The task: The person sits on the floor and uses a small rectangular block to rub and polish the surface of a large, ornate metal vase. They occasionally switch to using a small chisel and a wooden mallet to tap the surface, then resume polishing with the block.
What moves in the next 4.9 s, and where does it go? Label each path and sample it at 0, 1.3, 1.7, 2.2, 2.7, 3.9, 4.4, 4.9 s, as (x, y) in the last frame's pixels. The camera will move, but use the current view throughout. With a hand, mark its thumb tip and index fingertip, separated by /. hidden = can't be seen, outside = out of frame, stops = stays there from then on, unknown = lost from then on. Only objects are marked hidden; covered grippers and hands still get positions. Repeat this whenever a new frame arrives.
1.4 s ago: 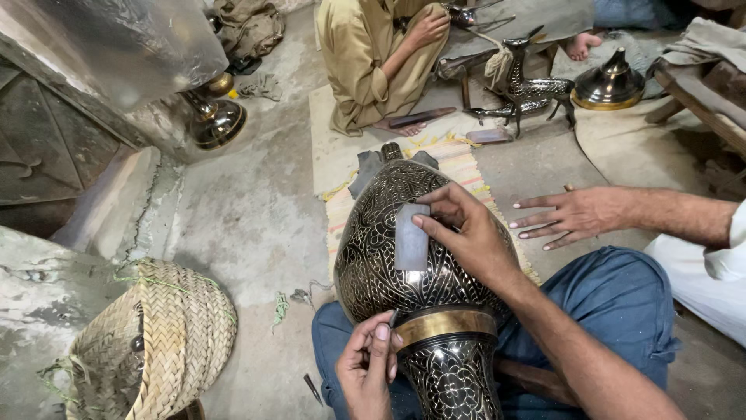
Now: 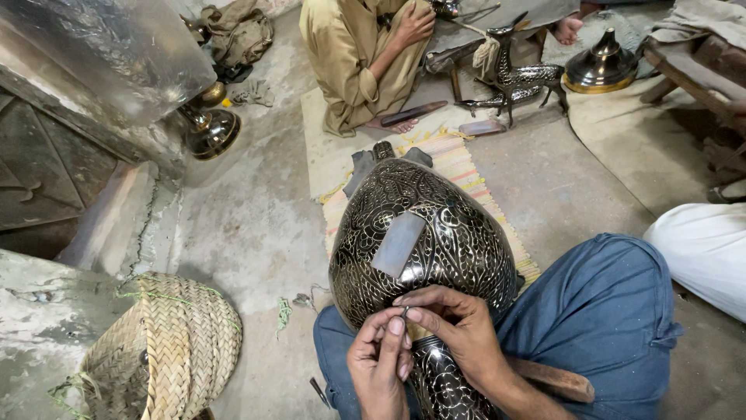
left hand: (396, 322)/(403, 311) (370, 266)/(377, 241) (376, 258)/(381, 238) (375, 261)/(383, 229) (369, 265)/(377, 236) (351, 270)/(373, 235) (365, 277)/(375, 243) (367, 273)/(378, 240)
right hand: (415, 314)/(408, 303) (383, 284)/(394, 204) stops

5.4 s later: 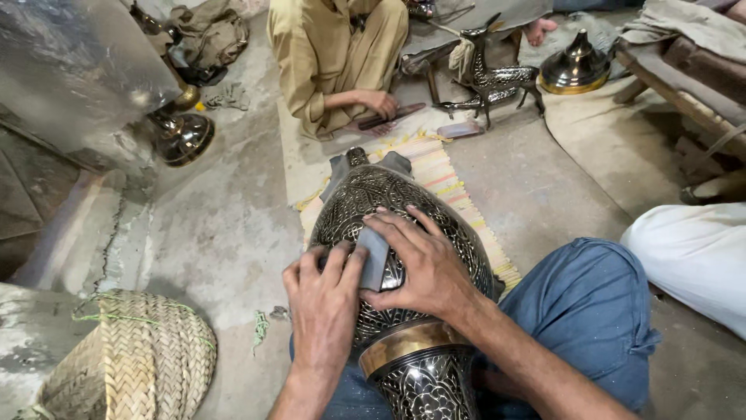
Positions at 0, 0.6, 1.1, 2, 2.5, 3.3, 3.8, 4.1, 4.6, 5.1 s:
left hand: (348, 291)/(355, 256) (344, 295)/(359, 254) (356, 284)/(362, 247) (356, 289)/(363, 252) (358, 284)/(361, 247) (353, 282)/(356, 245) (358, 293)/(363, 258) (361, 285)/(364, 251) (362, 292)/(367, 256) (367, 292)/(368, 257)

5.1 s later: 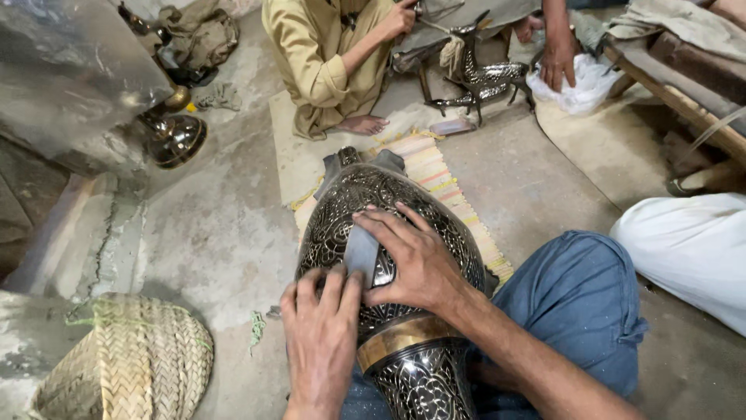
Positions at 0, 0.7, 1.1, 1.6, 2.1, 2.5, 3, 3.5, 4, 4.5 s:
left hand: (357, 294)/(358, 259) (352, 284)/(356, 245) (344, 291)/(348, 255) (344, 285)/(347, 250) (337, 284)/(341, 250) (343, 285)/(347, 250) (348, 281)/(355, 246) (351, 288)/(358, 252) (345, 284)/(351, 257) (334, 283)/(337, 258)
right hand: (365, 301)/(358, 217) (364, 298)/(357, 216) (363, 296)/(360, 218) (363, 295)/(361, 214) (360, 299)/(364, 203) stops

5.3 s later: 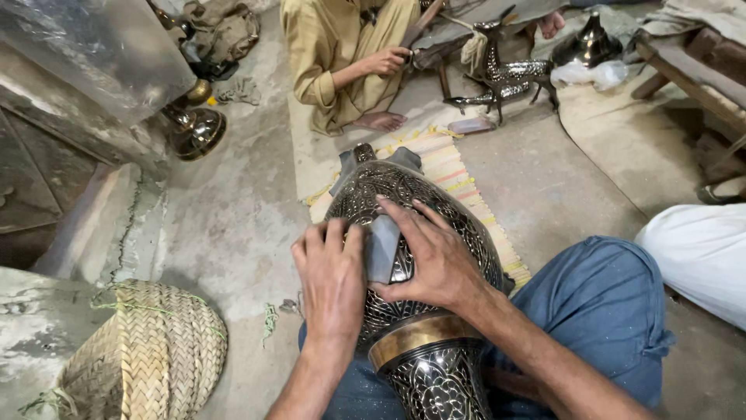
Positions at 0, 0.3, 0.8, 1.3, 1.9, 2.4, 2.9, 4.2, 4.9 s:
left hand: (351, 261)/(354, 236) (348, 279)/(356, 253) (351, 261)/(356, 231) (358, 270)/(363, 239) (357, 281)/(366, 246) (363, 255)/(368, 224) (361, 252)/(365, 221) (361, 263)/(368, 231) (369, 260)/(369, 230)
right hand: (373, 291)/(381, 193) (376, 291)/(384, 195) (376, 292)/(382, 198) (375, 289)/(381, 195) (381, 285)/(386, 196) (385, 282)/(388, 203) stops

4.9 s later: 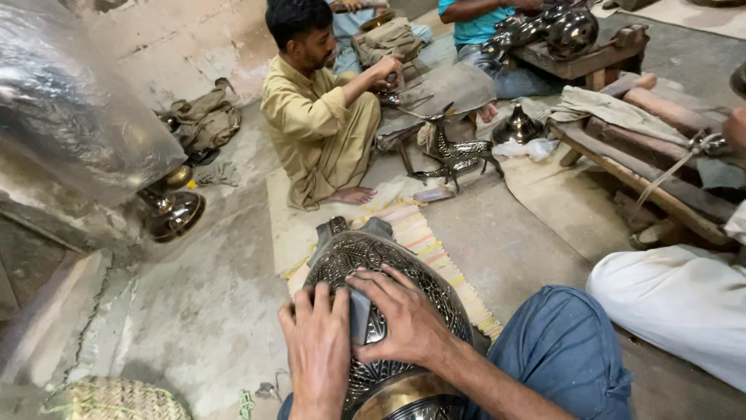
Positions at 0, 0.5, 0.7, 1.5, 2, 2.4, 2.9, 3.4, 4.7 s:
left hand: (337, 329)/(335, 299) (333, 336)/(335, 302) (323, 347)/(328, 315) (322, 349)/(329, 311) (324, 333)/(329, 302) (322, 335)/(330, 304) (327, 345)/(334, 308) (321, 356)/(327, 320) (331, 354)/(334, 318)

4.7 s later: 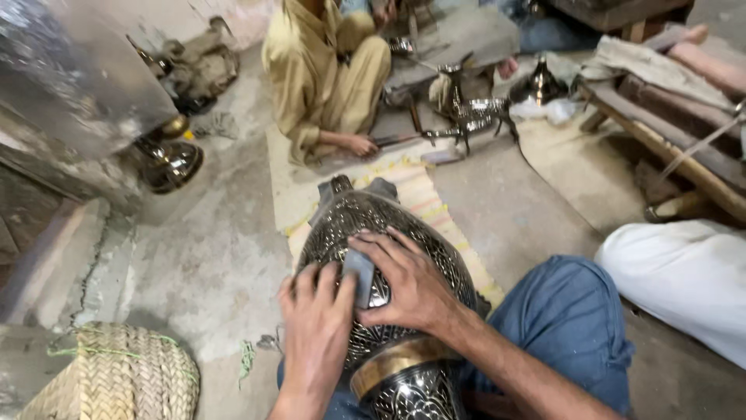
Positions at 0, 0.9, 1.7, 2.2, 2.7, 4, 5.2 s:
left hand: (343, 305)/(347, 271) (352, 275)/(355, 241) (412, 384)/(408, 375) (412, 369)/(409, 354) (404, 359)/(401, 347) stops
right hand: (360, 315)/(351, 239) (359, 315)/(362, 221) (438, 364)/(423, 330) (428, 357)/(423, 347) (420, 355)/(413, 345) stops

